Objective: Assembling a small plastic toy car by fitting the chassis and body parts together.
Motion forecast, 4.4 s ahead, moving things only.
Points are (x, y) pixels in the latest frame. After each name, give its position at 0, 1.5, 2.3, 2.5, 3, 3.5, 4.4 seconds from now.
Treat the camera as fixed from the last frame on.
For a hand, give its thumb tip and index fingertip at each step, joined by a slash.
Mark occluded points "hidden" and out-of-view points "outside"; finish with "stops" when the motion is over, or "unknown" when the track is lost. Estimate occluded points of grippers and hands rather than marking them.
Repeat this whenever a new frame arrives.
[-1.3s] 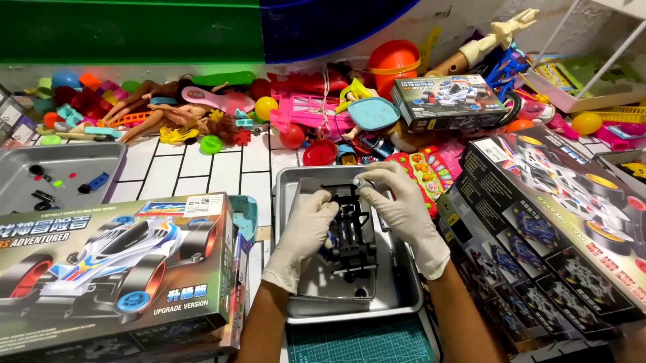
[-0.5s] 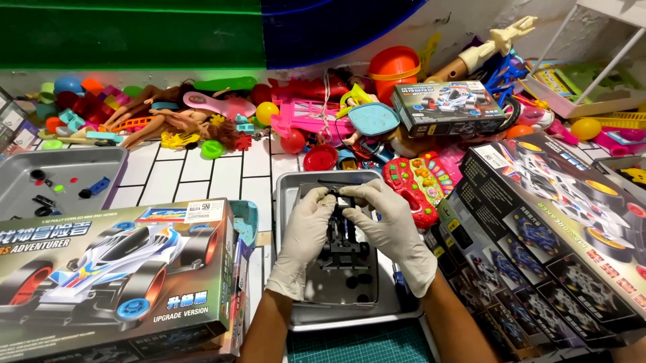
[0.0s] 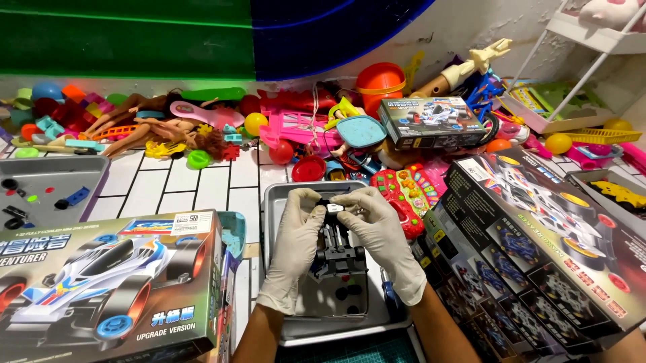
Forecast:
black toy car chassis: (337, 242) (338, 248) (289, 208) (286, 205) (305, 223) (288, 217) (285, 210)
left hand: (321, 206)/(317, 197) (334, 208)/(338, 204) (272, 193)/(225, 175) (273, 191)/(222, 170) (284, 198)/(246, 175) (265, 201)/(229, 181) (260, 193)/(230, 173)
right hand: (335, 212)/(335, 196) (335, 212)/(336, 201) (344, 222)/(342, 213) (338, 244)/(331, 238) (340, 259)/(337, 257) (354, 288)/(360, 268) (334, 234)/(326, 228)

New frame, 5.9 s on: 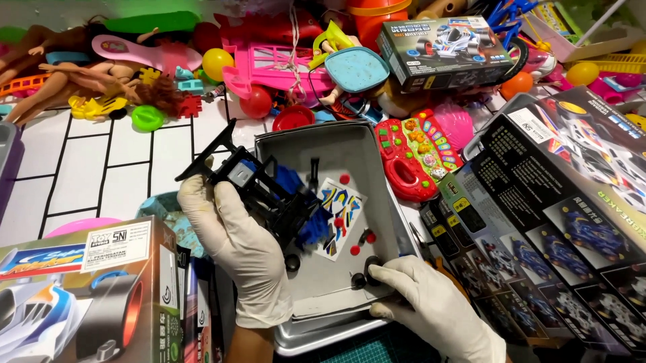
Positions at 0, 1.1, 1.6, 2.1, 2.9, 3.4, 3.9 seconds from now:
black toy car chassis: (262, 194) (264, 194) (271, 189) (286, 193) (310, 212) (326, 241) (335, 252)
blue toy car body shell: (301, 207) (323, 254) (346, 201) stops
shallow gray cardboard box: (328, 217) (339, 233) stops
left hand: (219, 191)/(203, 175) (223, 186)/(216, 167) (230, 185)/(223, 166) (246, 180)/(244, 164) (285, 178)/(284, 164) (318, 196)/(326, 186) (350, 198)/(350, 192)
right hand: (373, 307)/(373, 266) (340, 247)/(355, 251) (342, 299)/(344, 295) (327, 292)/(335, 280) (371, 243)/(373, 242) (364, 192)/(368, 188) (346, 205)/(347, 202)

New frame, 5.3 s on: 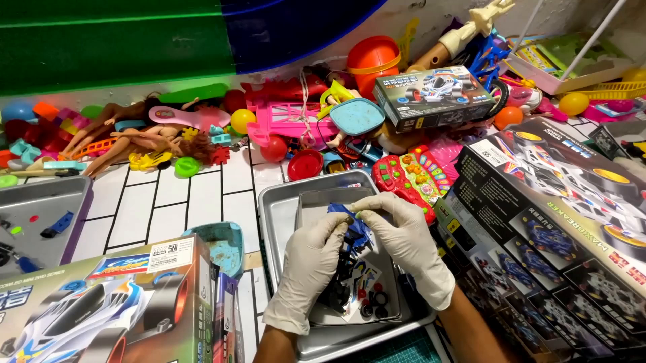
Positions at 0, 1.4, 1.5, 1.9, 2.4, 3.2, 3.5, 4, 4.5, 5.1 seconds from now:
black toy car chassis: (338, 270) (331, 277) (332, 273) (335, 273) (336, 245) (345, 256) stops
small light green gear: (357, 216) (334, 213) (334, 213) (358, 202) (356, 214) (346, 225) (348, 223) (343, 218) (340, 219) (336, 218)
left hand: (342, 226)/(350, 218) (337, 217)/(342, 214) (342, 212)/(345, 207) (337, 231)/(331, 215) (338, 234)/(323, 196) (352, 231)/(343, 203) (351, 228)/(357, 219) (348, 224)/(350, 208) (347, 221)/(350, 206) (345, 226)/(348, 212)
right hand: (361, 212)/(354, 209) (366, 208)/(363, 198) (346, 233)/(340, 218) (356, 216)/(353, 206) (357, 220)/(355, 215) (356, 225)/(354, 219) (356, 226)/(355, 221) (361, 220)/(359, 212) (356, 222)/(352, 219) (364, 220)/(357, 216)

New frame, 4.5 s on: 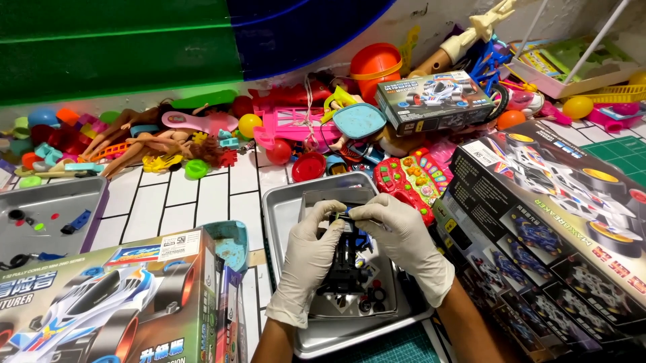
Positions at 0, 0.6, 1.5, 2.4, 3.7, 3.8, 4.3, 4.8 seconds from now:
black toy car chassis: (342, 254) (342, 253) (341, 239) (346, 237) (324, 234) (321, 233) (327, 233) (332, 232)
small light green gear: (338, 216) (334, 214) (326, 212) (336, 209) hidden hidden hidden hidden
small red wheel hub: (376, 284) (376, 284) (376, 284) (376, 284) (357, 287) hidden hidden hidden
small black wheel: hidden hidden (376, 305) (376, 305) hidden hidden hidden (348, 207)
left hand: (345, 218)/(348, 203) (341, 221)/(345, 207) (337, 215)/(339, 202) (333, 211)/(330, 208) (297, 200)/(299, 198) (295, 201)/(299, 200) (306, 204)/(304, 200) (315, 202)/(309, 196)
right hand: (354, 219)/(349, 215) (361, 216)/(353, 212) (373, 206)/(378, 199) (361, 208)/(375, 203) (359, 303)/(364, 298) (351, 308)/(362, 303) (370, 245)/(362, 232) (351, 206)/(349, 191)

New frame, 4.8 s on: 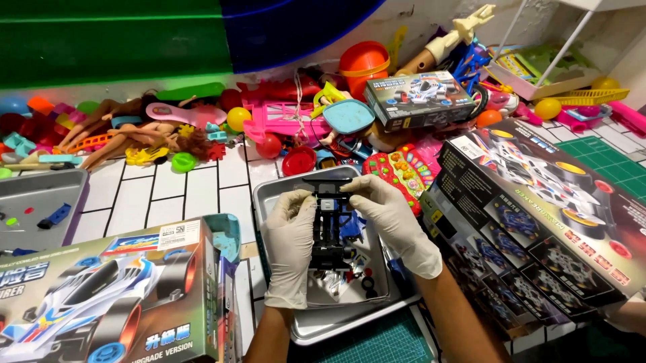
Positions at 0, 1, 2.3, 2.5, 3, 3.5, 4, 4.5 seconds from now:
black toy car chassis: (329, 224) (331, 227) (333, 227) (331, 225) (306, 209) (283, 197) (276, 196) (288, 195)
blue toy car body shell: (349, 226) (349, 226) (349, 226) (349, 226) (349, 226) (349, 226) (365, 172) (334, 236)
small light green gear: hidden hidden (318, 199) (308, 198) (283, 198) (258, 197) (248, 200) (259, 201)
small black wheel: (345, 200) (347, 202) (350, 202) (349, 201) (305, 179) (266, 172) (254, 172) (266, 172)
left hand: (313, 195)/(307, 190) (311, 196)/(311, 192) (314, 202)/(314, 200) (313, 201)/(310, 198) (278, 198)/(266, 190) (256, 198)/(243, 194) (247, 202)/(236, 196) (262, 200)/(245, 189)
right hand: (348, 199)/(345, 184) (346, 203)/(346, 188) (349, 203)/(349, 192) (347, 204)/(347, 191) (370, 298)/(375, 286) (363, 262)/(358, 248) (394, 207)/(373, 196) (358, 220)/(339, 203)

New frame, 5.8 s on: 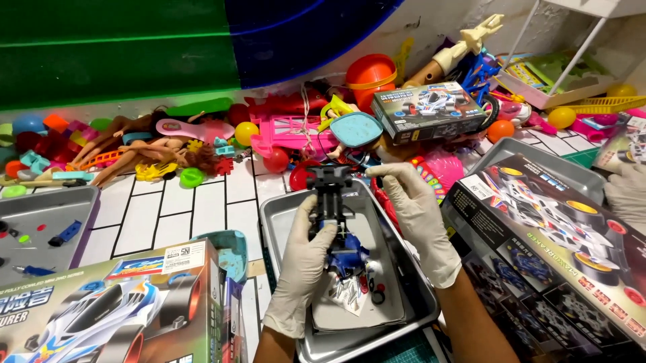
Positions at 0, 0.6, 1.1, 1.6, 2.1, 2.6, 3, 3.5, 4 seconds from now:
black toy car chassis: (329, 205) (308, 196) (309, 198) (310, 198) (291, 197) (293, 201) (300, 202) (317, 202) (322, 203)
left hand: (333, 223)/(317, 195) (322, 216)/(292, 189) (320, 218)/(293, 190) (321, 221)/(295, 192) (304, 219)/(279, 198) (307, 221)/(283, 200) (309, 221)/(286, 198) (328, 225)/(305, 197) (330, 225)/(309, 198)
right hand: (384, 178)/(371, 173) (338, 220)/(330, 201) (334, 222)/(331, 208) (334, 226)/(334, 214) (355, 293)/(348, 284) (342, 278)/(338, 270) (353, 246)/(351, 237) (345, 235)/(344, 210) (346, 233)/(346, 216)

